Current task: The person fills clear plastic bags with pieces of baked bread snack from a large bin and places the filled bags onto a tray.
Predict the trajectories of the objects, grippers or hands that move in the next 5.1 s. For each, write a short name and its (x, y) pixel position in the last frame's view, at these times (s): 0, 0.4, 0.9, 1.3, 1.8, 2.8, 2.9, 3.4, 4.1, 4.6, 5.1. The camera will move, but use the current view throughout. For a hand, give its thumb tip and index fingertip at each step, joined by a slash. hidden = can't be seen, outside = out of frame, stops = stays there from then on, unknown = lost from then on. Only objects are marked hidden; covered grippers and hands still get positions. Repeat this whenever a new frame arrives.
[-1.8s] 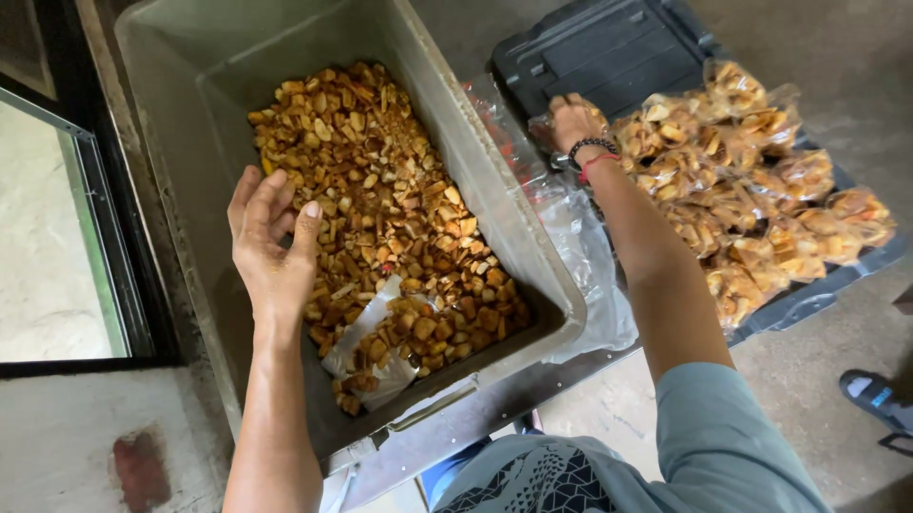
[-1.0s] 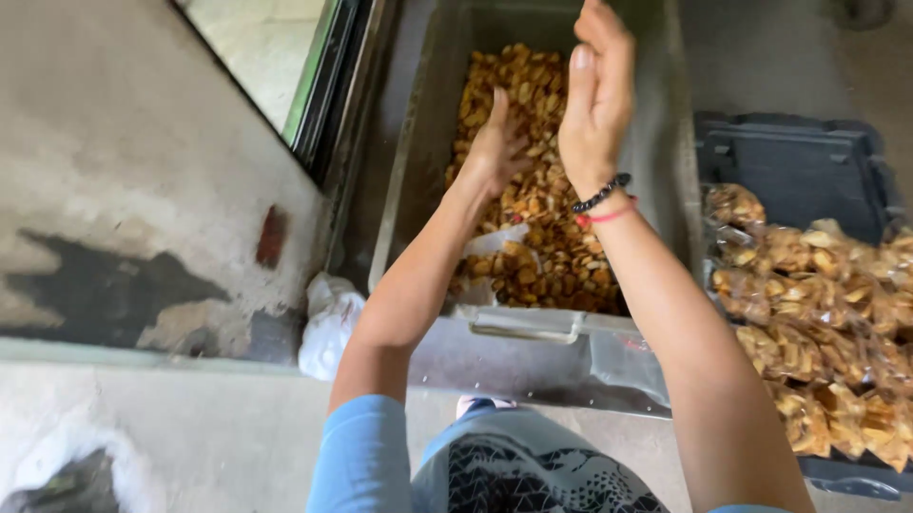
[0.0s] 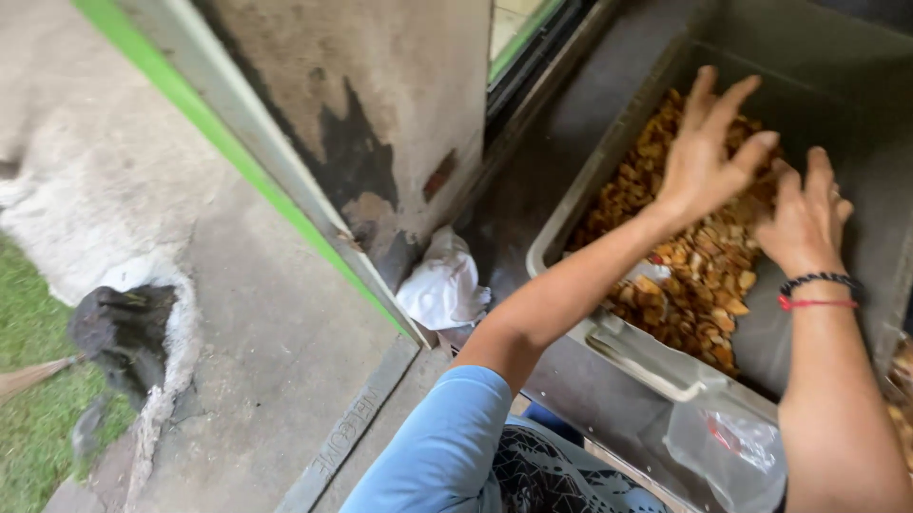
clear plastic bag of bread snacks: hidden hidden hidden hidden hidden hidden hidden (660, 307) (777, 207) (762, 230) (814, 205)
left hand: (768, 138)/(752, 75) (519, 300)/(485, 234) (228, 421)/(188, 345) outside/(30, 441) outside (817, 201)/(826, 165) (802, 196)/(813, 159) (669, 298)/(676, 281) (757, 168)/(770, 169) (765, 193)/(764, 189) (807, 194)/(805, 202)
right hand: (760, 214)/(781, 169) (727, 227)/(742, 200) (707, 207)/(718, 185) (670, 221)/(679, 196) (640, 251)/(646, 221) (667, 307)/(662, 277) (673, 297)/(670, 279) (752, 273)/(754, 261) (805, 217)/(841, 191) (816, 223)/(808, 229) (823, 208)/(827, 207)

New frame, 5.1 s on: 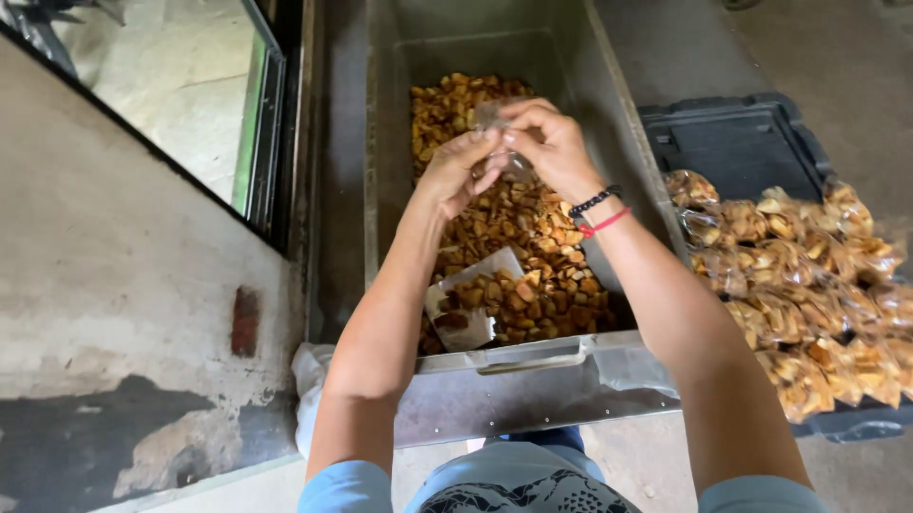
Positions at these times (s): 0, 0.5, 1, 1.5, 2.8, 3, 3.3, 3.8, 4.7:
clear plastic bag of bread snacks: (502, 140) (457, 142) (463, 167) (481, 197) (499, 202) (496, 204) (492, 204) (485, 154) (492, 172)
left hand: (492, 136)/(497, 140) (463, 135)/(448, 111) (476, 166)/(480, 149) (477, 194)/(469, 181) (500, 193)/(497, 163) (498, 184)/(488, 153) (493, 184)/(493, 156) (477, 160)/(466, 125) (496, 180)/(481, 139)
right hand: (507, 139)/(508, 136) (528, 252)/(539, 213) (538, 275)/(539, 243) (530, 276)/(533, 243) (493, 139)/(493, 139) (486, 149)/(480, 151) (484, 157)/(474, 155) (527, 204)/(528, 189) (529, 173)/(519, 153)

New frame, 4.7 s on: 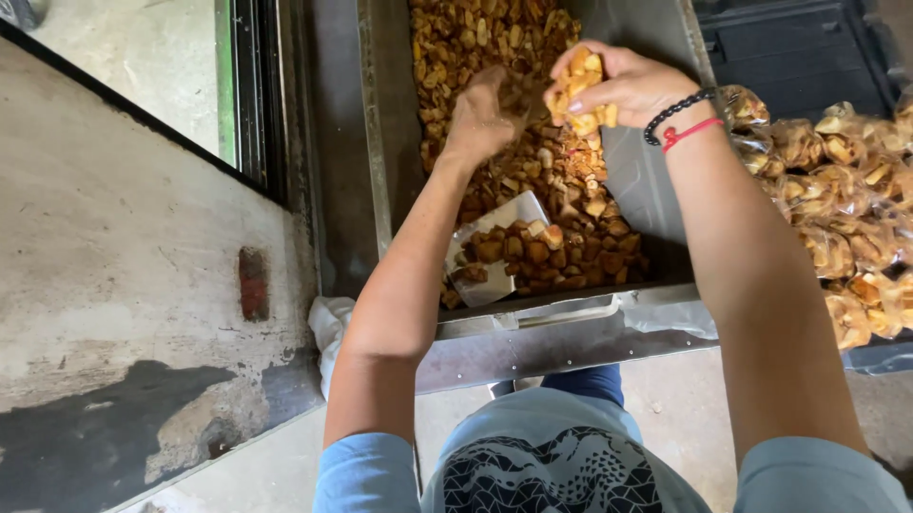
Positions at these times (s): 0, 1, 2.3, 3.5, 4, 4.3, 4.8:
clear plastic bag of bread snacks: (522, 111) (523, 115) (819, 16) (778, 107) stops
left hand: (521, 119)/(503, 69) (522, 102)/(507, 54) (549, 62)/(523, 6) (496, 112)/(492, 77) (476, 170)/(488, 145) (485, 200)/(494, 157) (524, 199)/(521, 157)
right hand: (566, 112)/(553, 86) (539, 113)/(537, 98) outside unknown

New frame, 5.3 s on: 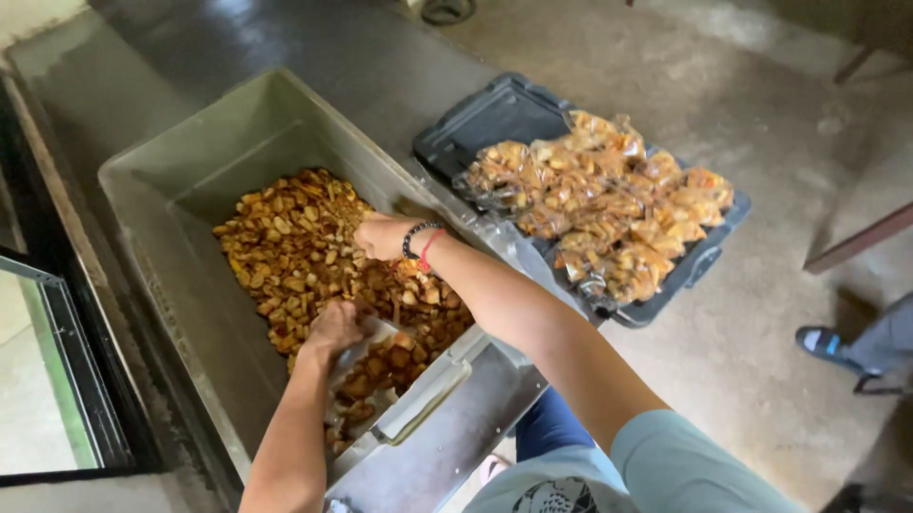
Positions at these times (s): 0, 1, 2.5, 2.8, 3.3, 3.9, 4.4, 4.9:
clear plastic bag of bread snacks: hidden (330, 288) (345, 274) (349, 276) (354, 246) (339, 277) (341, 263) (351, 264)
left hand: (368, 333)/(363, 318) (298, 257)/(302, 257) (312, 246)/(320, 242) (314, 248)/(323, 244) (317, 253)/(322, 243) (336, 258)/(326, 258) (313, 275)/(328, 262) (342, 273)/(338, 257)
right hand: (370, 254)/(373, 252) (350, 281)/(347, 261) (333, 225)/(329, 223) (334, 224)/(329, 230) (357, 220)/(341, 204) (322, 250)/(333, 251) (355, 231)/(366, 236) (460, 331)/(452, 305)

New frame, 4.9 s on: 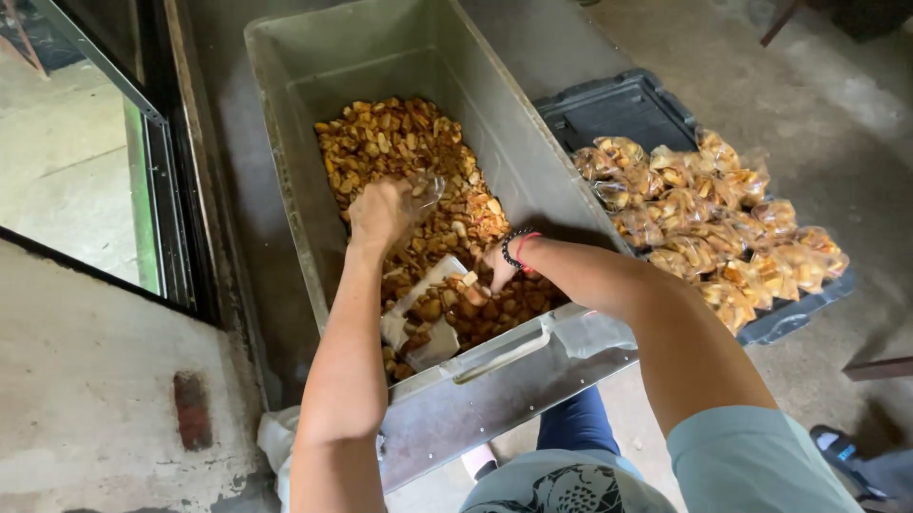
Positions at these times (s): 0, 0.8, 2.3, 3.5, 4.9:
clear plastic bag of bread snacks: (419, 195) (406, 183) (403, 236) (414, 219) (396, 195)
left hand: (408, 202)/(407, 185) (404, 188)/(407, 169) (411, 230)/(400, 209) (412, 220)/(409, 186) (389, 210)/(369, 172)
right hand: (494, 293)/(490, 266) (494, 290)/(486, 262) (404, 193)/(422, 174) (408, 169)/(405, 168) (433, 226)/(429, 216)

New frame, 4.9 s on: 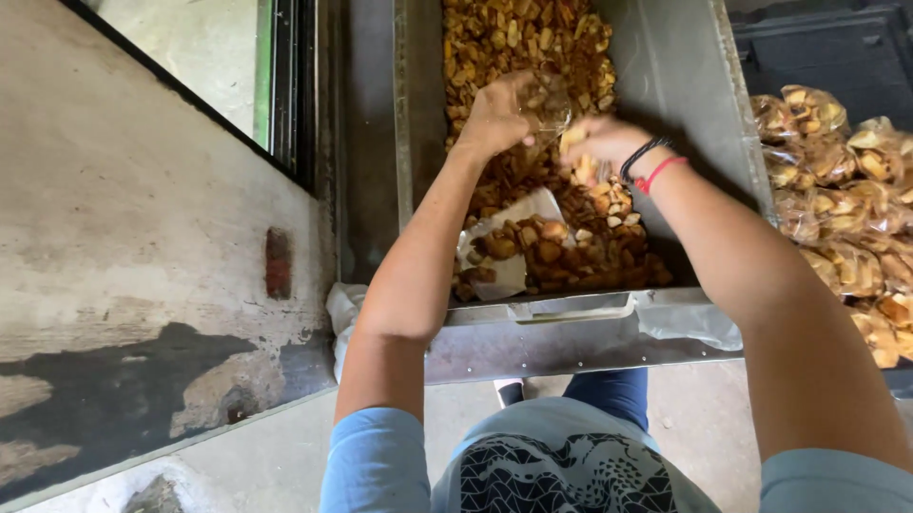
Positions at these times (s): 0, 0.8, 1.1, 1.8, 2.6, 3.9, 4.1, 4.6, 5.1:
clear plastic bag of bread snacks: (542, 111) (556, 133) (557, 139) (563, 94) (536, 32) (594, 90) (575, 84) (530, 16) (546, 41)
handful of baked bread pieces: (579, 151) (592, 87) (575, 84) hidden hidden hidden hidden hidden hidden
left hand: (530, 126)/(523, 75) (550, 152)/(560, 90) (547, 147)/(558, 103) (558, 100)/(533, 30) (549, 94)/(504, 33) (588, 150)/(574, 88) (578, 129)/(563, 73) (552, 66)/(539, 35) (561, 104)/(530, 57)
right hand: (564, 160)/(563, 147) (576, 59)/(572, 55) (578, 42)/(562, 50) (582, 60)/(578, 65) (578, 232)/(563, 220) (603, 53)/(615, 54) (575, 107)/(590, 102) (580, 224)/(568, 198) (585, 161)/(581, 160)

